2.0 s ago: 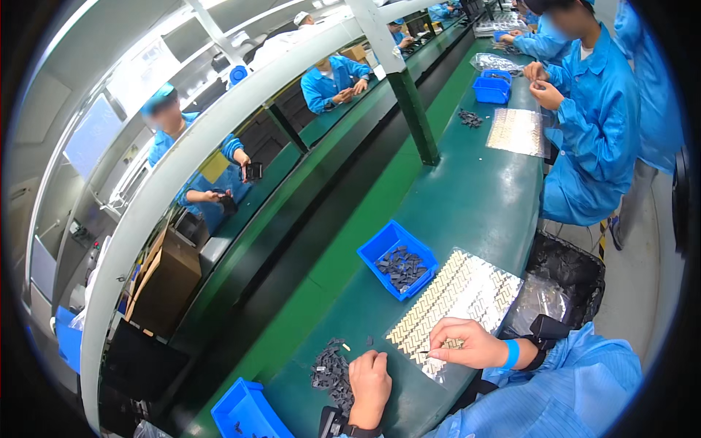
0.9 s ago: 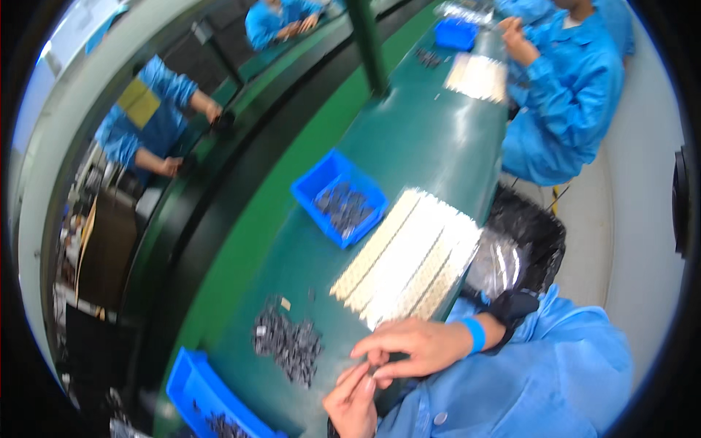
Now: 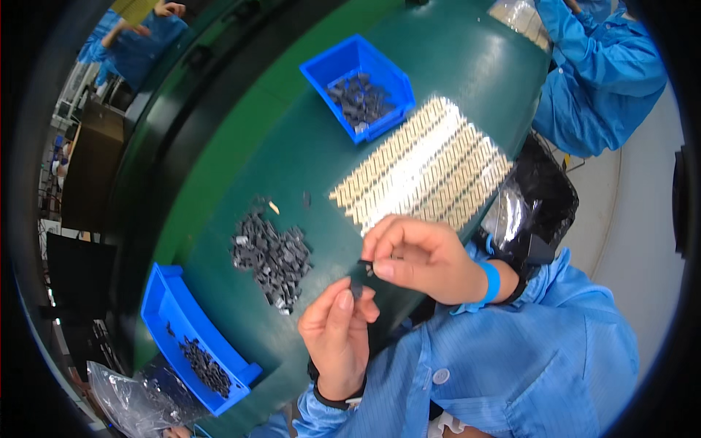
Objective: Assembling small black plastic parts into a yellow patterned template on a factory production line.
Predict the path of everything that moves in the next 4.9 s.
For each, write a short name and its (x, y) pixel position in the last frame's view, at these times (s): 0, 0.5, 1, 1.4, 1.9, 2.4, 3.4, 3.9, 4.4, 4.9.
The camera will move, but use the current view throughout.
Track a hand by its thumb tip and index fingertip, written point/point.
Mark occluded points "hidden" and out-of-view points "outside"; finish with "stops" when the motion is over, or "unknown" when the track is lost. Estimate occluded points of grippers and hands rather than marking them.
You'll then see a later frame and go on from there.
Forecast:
small black plastic part: (356, 287) (361, 299) (362, 298) (364, 300) (364, 300) (360, 297) (369, 299) (360, 311) (374, 315) (369, 310)
small black adhesive strip: (366, 265) (359, 286) (358, 285) (361, 287) (362, 289) (358, 291) (370, 290) (361, 306) hidden hidden
left hand: (342, 300)/(345, 278) (361, 310)/(350, 284) (363, 308)/(350, 282) (364, 310)/(352, 285) (364, 312)/(352, 289) (353, 311)/(352, 292) (369, 307)/(363, 287) (360, 325)/(348, 304) (383, 322)/(352, 286) (357, 319)/(362, 299)
right hand: (381, 272)/(378, 268) (377, 293)/(378, 290) (372, 293)/(379, 291) (372, 299)/(383, 293) (373, 301)/(384, 294) (366, 303)/(376, 298) (380, 302)/(384, 294) (374, 311)/(376, 289) (381, 322)/(389, 316) (372, 307)/(387, 311)

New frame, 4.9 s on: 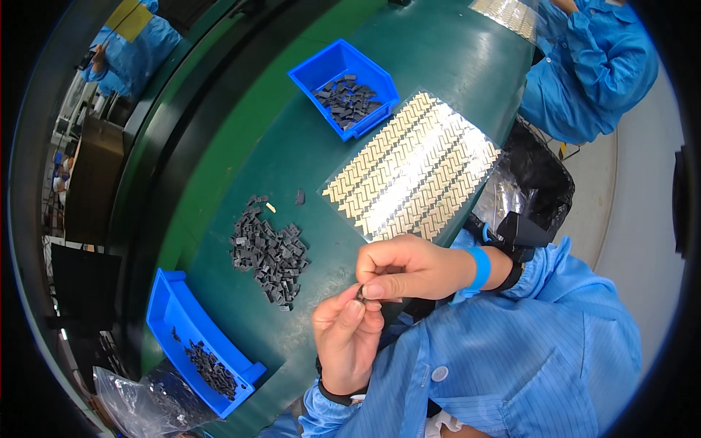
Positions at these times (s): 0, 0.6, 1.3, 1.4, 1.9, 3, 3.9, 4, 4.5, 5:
small black adhesive strip: hidden hidden hidden hidden (381, 243) (393, 287) (401, 284) (392, 287) (388, 285) (382, 292)
left hand: (350, 305)/(355, 285) (187, 375)/(176, 370) (393, 270)/(378, 222) (393, 266)/(376, 220) (387, 259)/(370, 212) (381, 290)/(400, 275) (397, 292)/(399, 281) (389, 296)/(396, 288) (387, 295)/(401, 286) (373, 296)/(379, 284)
right hand: (363, 290)/(380, 295) outside (423, 249)/(417, 238) (415, 253)/(406, 239) (395, 256)/(389, 242) (417, 290)/(410, 279) (412, 281)/(413, 274) (451, 221)/(449, 214) (414, 292)/(406, 277) (398, 295)/(396, 288)

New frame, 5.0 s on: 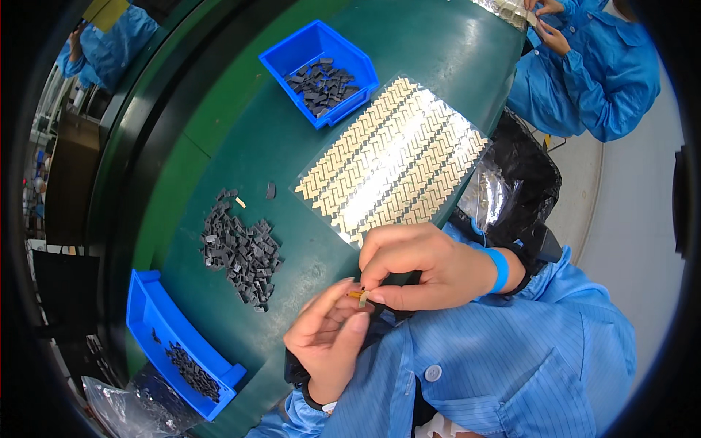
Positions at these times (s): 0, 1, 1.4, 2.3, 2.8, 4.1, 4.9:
small black plastic part: (271, 191) (271, 191) (271, 191) (313, 247) (349, 289) (347, 279) (352, 287)
small black adhesive strip: (358, 296) (342, 305) (372, 309) (375, 208) (381, 307) (356, 259) (353, 277)
left hand: (349, 300)/(355, 286) (342, 317)/(330, 308) (361, 319)/(375, 322) (273, 201)/(267, 187) (346, 301)/(340, 273) (342, 293)/(338, 267) (342, 301)/(338, 279)
right hand: (376, 299)/(374, 291) (513, 167)/(518, 165) (394, 290)/(392, 287) (388, 213)/(390, 215) (378, 315)/(388, 291) (368, 270)/(367, 267) (368, 287)/(367, 282)

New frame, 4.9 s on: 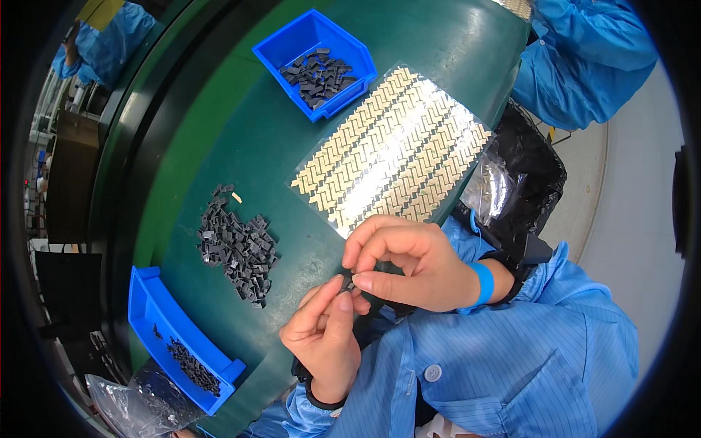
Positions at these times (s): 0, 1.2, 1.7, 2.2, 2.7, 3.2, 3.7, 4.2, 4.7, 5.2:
small black plastic part: (347, 284) (355, 290) (354, 290) (354, 290) (353, 291) (353, 292) (350, 293) (351, 298) (364, 311) (360, 296)
small black adhesive strip: (347, 274) (355, 281) (353, 281) (353, 276) (353, 282) (352, 283) (350, 285) (348, 289) hidden hidden
left hand: (337, 298)/(333, 276) (350, 302)/(343, 279) (340, 298)/(342, 280) (345, 299)/(343, 277) (344, 300)/(344, 284) (343, 300)/(341, 285) (345, 302)/(342, 290) (349, 310)/(339, 284) (364, 310)/(350, 277) (343, 302)/(352, 286)
right hand: (363, 285)/(362, 280) (364, 292)/(378, 286) (364, 290)/(372, 287) (365, 290)/(373, 284) (363, 295)/(374, 290) (363, 297)/(369, 291) (360, 296)/(368, 290) (362, 298)/(365, 288) (359, 311)/(370, 308) (364, 307)/(380, 290)

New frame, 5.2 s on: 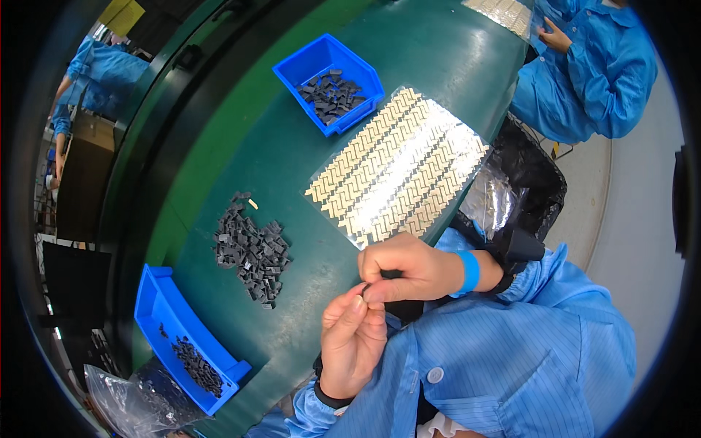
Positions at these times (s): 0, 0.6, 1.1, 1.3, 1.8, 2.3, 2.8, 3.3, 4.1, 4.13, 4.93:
small black plastic part: (364, 291) (252, 378) hidden hidden hidden hidden hidden hidden hidden hidden hidden
small black adhesive strip: hidden hidden hidden hidden hidden hidden hidden (369, 221) hidden hidden (406, 295)
left hand: (349, 300)/(357, 285) (260, 382)/(248, 376) (299, 304)/(265, 269) (362, 255)/(337, 208) (363, 250)/(354, 217) (359, 244)/(355, 222) (355, 248)/(355, 226) (371, 261)/(357, 226) (389, 312)/(395, 301) (391, 312)/(398, 302) (406, 304)/(404, 294)
right hand: (367, 302)/(383, 288) (415, 292)/(427, 273) (378, 255)/(370, 239) (378, 259)/(367, 240) (376, 255)/(367, 239) (376, 249)/(368, 236) (378, 253)/(375, 245) (384, 230)/(381, 224) (406, 307)/(400, 294) (406, 308)/(401, 296) (420, 296)/(426, 291)

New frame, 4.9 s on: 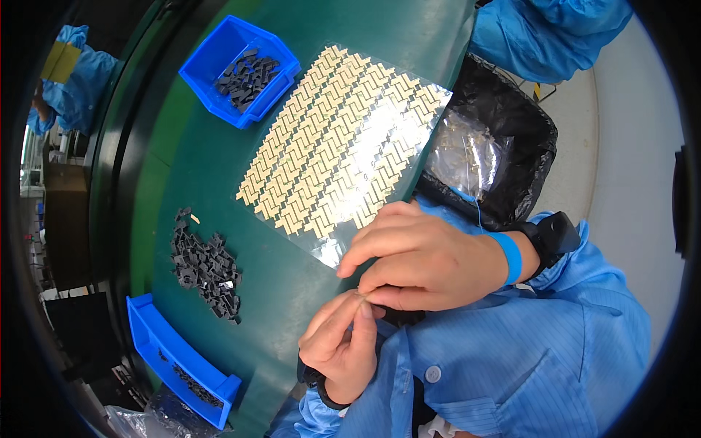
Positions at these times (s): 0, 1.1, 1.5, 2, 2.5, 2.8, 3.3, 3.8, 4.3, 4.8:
small black adhesive strip: (363, 296) (370, 303) (389, 302) (337, 301) (327, 315) (313, 316) (318, 318) (274, 346) (292, 343) (338, 356)
yellow backing paper scrap: hidden hidden hidden hidden hidden (320, 315) (339, 301) (349, 275) (361, 281) (481, 124)
left hand: (369, 304)/(364, 292) (376, 312)/(374, 299) (385, 313)/(385, 303) (338, 317)/(350, 298) (325, 324)/(319, 310) (308, 324)/(311, 313) (307, 330)/(312, 317) (281, 357)/(272, 351) (298, 350)/(289, 346) (335, 362)/(340, 367)
right hand: (378, 296)/(384, 289) (384, 305)/(391, 298) (430, 237)/(433, 236) (362, 315)/(348, 300) (337, 318)/(338, 312) (328, 322)/(320, 315) (345, 303)/(342, 302) (415, 257)/(398, 247) (379, 284)/(368, 280) (502, 114)/(501, 105)

